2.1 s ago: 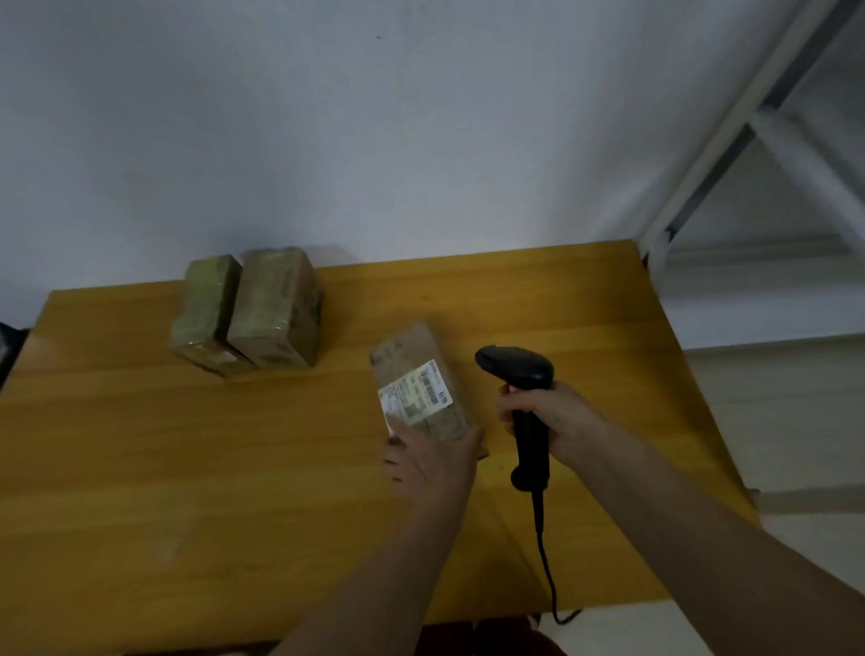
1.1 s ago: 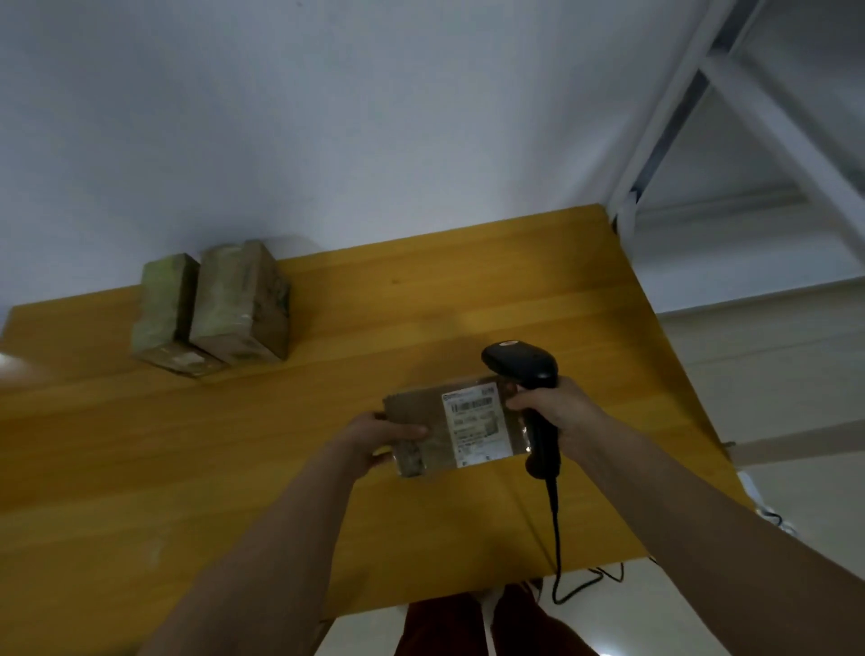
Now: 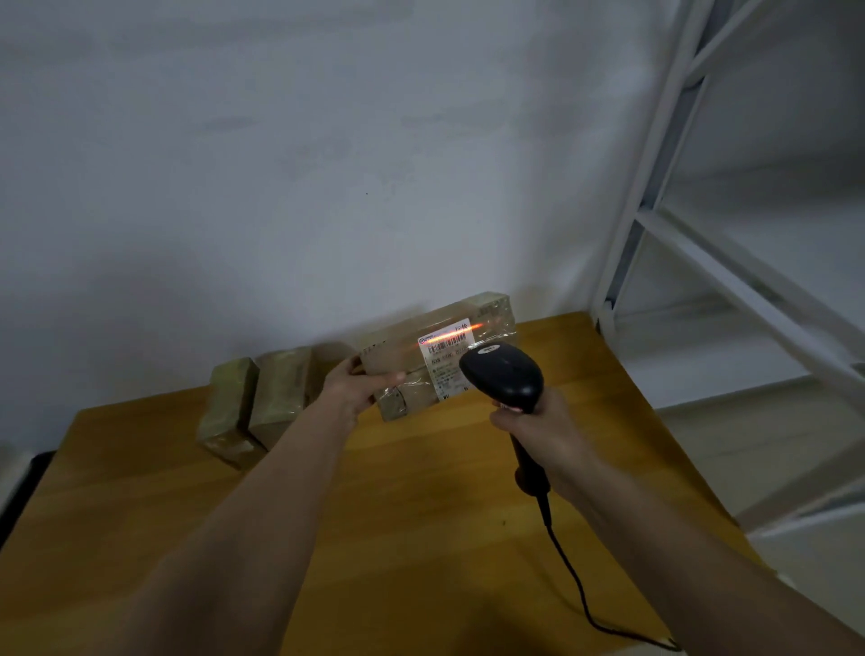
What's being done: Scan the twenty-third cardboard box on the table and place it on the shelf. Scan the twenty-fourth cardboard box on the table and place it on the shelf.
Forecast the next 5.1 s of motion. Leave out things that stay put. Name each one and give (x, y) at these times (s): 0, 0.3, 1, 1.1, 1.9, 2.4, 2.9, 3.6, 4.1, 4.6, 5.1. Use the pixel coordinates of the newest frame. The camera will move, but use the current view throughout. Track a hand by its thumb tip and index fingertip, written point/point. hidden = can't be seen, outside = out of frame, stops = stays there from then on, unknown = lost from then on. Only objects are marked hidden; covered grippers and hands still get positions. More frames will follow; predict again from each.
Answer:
black barcode scanner: (518, 403) (564, 451) outside outside outside outside outside outside (859, 599) (540, 587) (402, 436)
long brown cardboard box: (439, 354) (493, 438) outside outside outside outside outside outside hidden hidden hidden
left hand: (405, 378)/(374, 357) (477, 437)/(449, 409) outside/(855, 583) outside outside outside outside outside (688, 638)/(615, 618) (441, 650)/(369, 619) (335, 482)/(278, 470)
right hand: (495, 423)/(495, 413) (537, 469)/(546, 461) outside outside outside outside outside outside outside/(825, 637) (505, 638)/(498, 613) (374, 457)/(373, 448)

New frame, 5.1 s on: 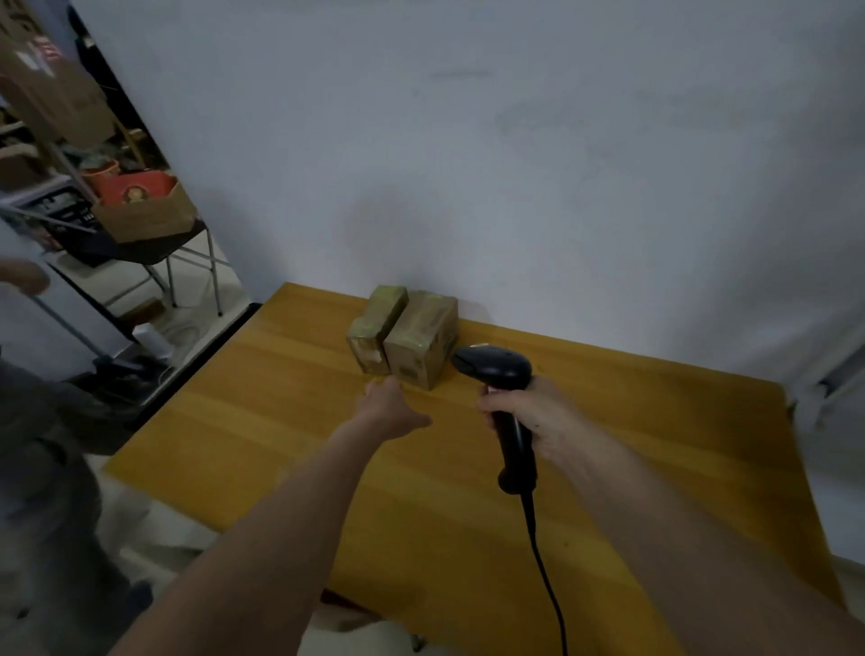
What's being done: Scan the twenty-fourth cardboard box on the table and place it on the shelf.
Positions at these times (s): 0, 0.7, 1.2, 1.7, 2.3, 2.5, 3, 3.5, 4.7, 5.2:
black barcode scanner: (506, 403) (511, 363) (530, 381) (558, 427) (542, 459) (557, 451) (577, 435) (576, 445) (581, 448) outside
brown cardboard box marked 3-2-2: (422, 338) (425, 328) (480, 355) (515, 406) (521, 443) (525, 442) (528, 461) (524, 449) (542, 388) (717, 609)
left hand: (432, 415)/(394, 384) (447, 350)/(406, 319) (464, 382)/(452, 334) (510, 404)/(494, 376) (499, 464)/(480, 408) (511, 478)/(503, 394) (503, 424)/(469, 415) (524, 455)/(516, 446) (532, 413)/(524, 376) (700, 644)/(700, 571)
right hand: (473, 408)/(476, 401) (484, 365)/(488, 362) (502, 381)/(509, 377) (529, 421)/(537, 418) (514, 452)/(517, 449) (524, 447)/(527, 443) (550, 432)/(554, 428) (547, 439)/(551, 435) (545, 445)/(552, 428) outside

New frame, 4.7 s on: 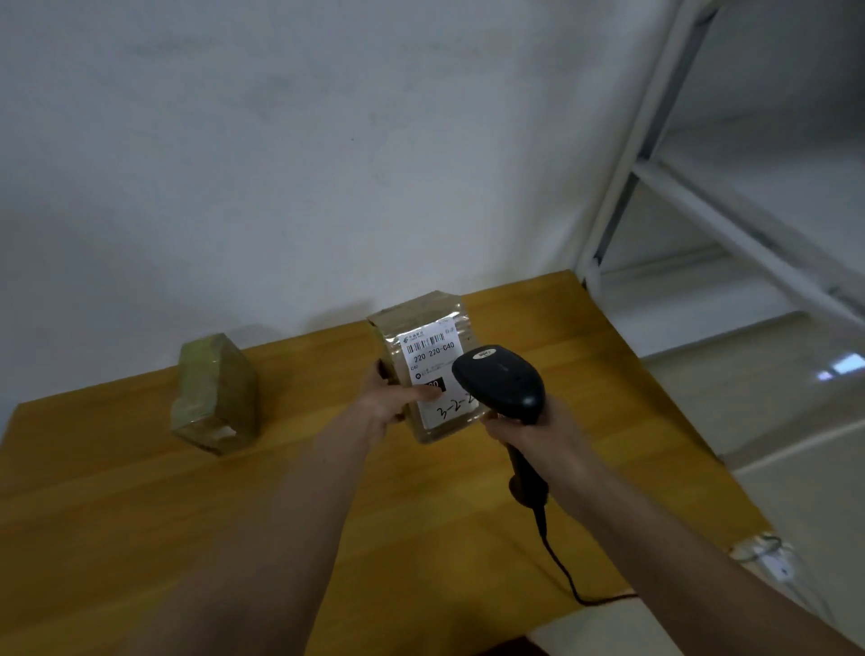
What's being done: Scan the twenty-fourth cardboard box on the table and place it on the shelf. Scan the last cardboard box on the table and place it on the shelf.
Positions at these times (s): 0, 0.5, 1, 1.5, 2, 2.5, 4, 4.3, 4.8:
black barcode scanner: (515, 410) (804, 501) outside outside hidden hidden outside outside (596, 440)
brown cardboard box marked 3-2-2: (430, 365) (654, 468) outside outside hidden outside hidden hidden hidden
left hand: (442, 397)/(412, 365) (656, 500)/(620, 443) outside outside unknown
right hand: (483, 426)/(482, 406) (755, 506)/(759, 490) outside outside unknown

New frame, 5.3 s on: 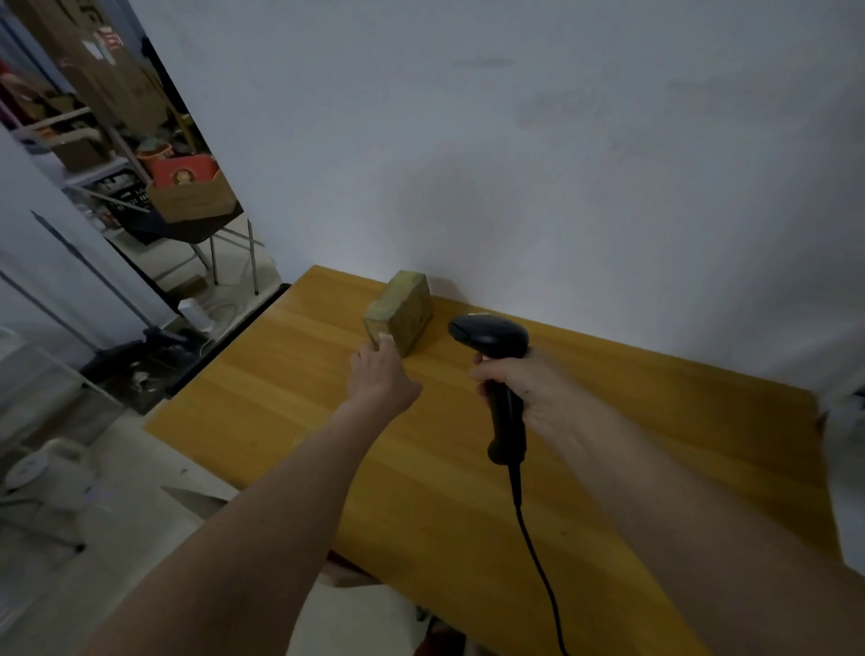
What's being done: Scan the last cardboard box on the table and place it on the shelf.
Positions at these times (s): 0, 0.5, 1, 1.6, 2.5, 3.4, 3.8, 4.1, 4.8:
black barcode scanner: (500, 372) (469, 338) (492, 351) (622, 469) (650, 532) (679, 461) (734, 507) (838, 603) hidden
yellow-taped cardboard box: (399, 312) (399, 312) (416, 313) (565, 459) (583, 519) (590, 353) (622, 380) (675, 474) outside
left hand: (416, 379)/(386, 343) (403, 339)/(372, 312) (414, 336)/(391, 318) (545, 497)/(555, 447) (575, 533)/(558, 513) (590, 385)/(568, 356) (626, 408)/(595, 379) (672, 475)/(647, 476) outside
right hand: (464, 376)/(471, 367) (444, 342)/(448, 337) (467, 353)/(472, 348) (590, 457)/(599, 454) (616, 522)/(619, 512) (635, 451)/(636, 455) (679, 490)/(687, 492) (770, 577)/(793, 582) unknown

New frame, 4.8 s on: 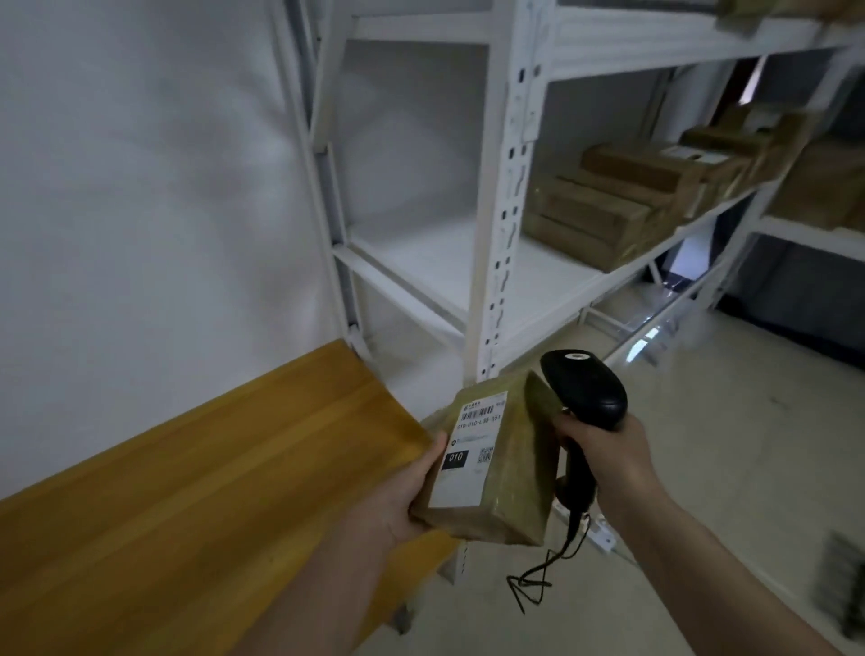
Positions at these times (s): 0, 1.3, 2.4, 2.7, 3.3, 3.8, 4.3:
black barcode scanner: (582, 413) (651, 223) (580, 368) (479, 431) (317, 466) (290, 422) (299, 446)
yellow-taped cardboard box: (492, 457) (582, 226) (572, 233) (572, 233) hidden hidden hidden
left hand: (456, 436)/(475, 462) (618, 260)/(553, 227) (493, 434)/(500, 445) (325, 491)/(336, 505) (137, 560)/(150, 569) (176, 483)/(179, 495) (205, 493)/(199, 497)
right hand: (552, 419)/(560, 404) (630, 228)/(642, 216) (558, 386)/(557, 377) (452, 456)/(455, 452) (285, 490)/(294, 483) (277, 439)/(281, 431) (284, 455)/(286, 449)

